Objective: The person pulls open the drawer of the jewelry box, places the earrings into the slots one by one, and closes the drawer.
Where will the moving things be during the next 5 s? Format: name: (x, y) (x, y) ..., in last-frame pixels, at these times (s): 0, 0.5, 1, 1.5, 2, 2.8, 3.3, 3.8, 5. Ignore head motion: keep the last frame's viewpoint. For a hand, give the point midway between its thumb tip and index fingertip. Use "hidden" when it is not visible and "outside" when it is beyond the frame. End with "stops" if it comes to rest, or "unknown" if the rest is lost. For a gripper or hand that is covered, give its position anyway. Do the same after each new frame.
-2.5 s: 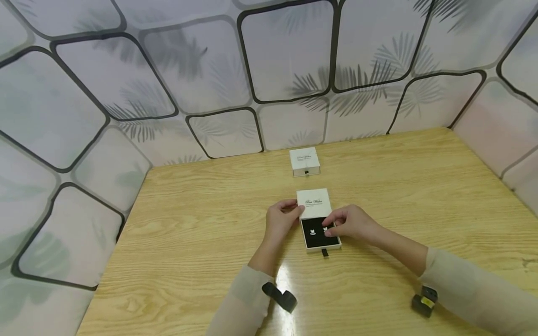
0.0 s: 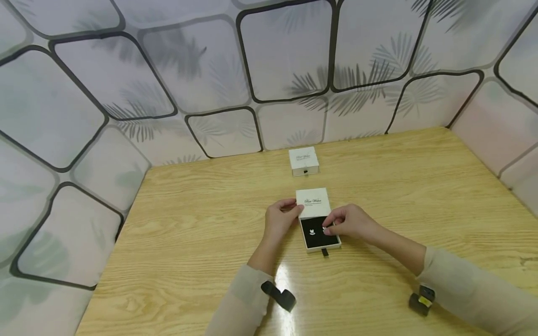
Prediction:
right hand: (324, 230) (330, 228) (339, 238) (343, 250) (339, 251) (325, 253) (320, 252) (317, 249) (317, 240)

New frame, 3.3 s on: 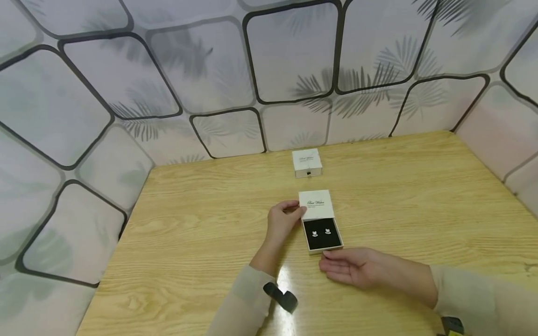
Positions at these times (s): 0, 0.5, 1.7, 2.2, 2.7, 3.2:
white jewelry box drawer with black lining: (322, 236) (322, 234) (320, 228) (320, 227) (320, 224) (319, 222)
right hand: (323, 254) (320, 250) (320, 241) (321, 239) (321, 236) (319, 231)

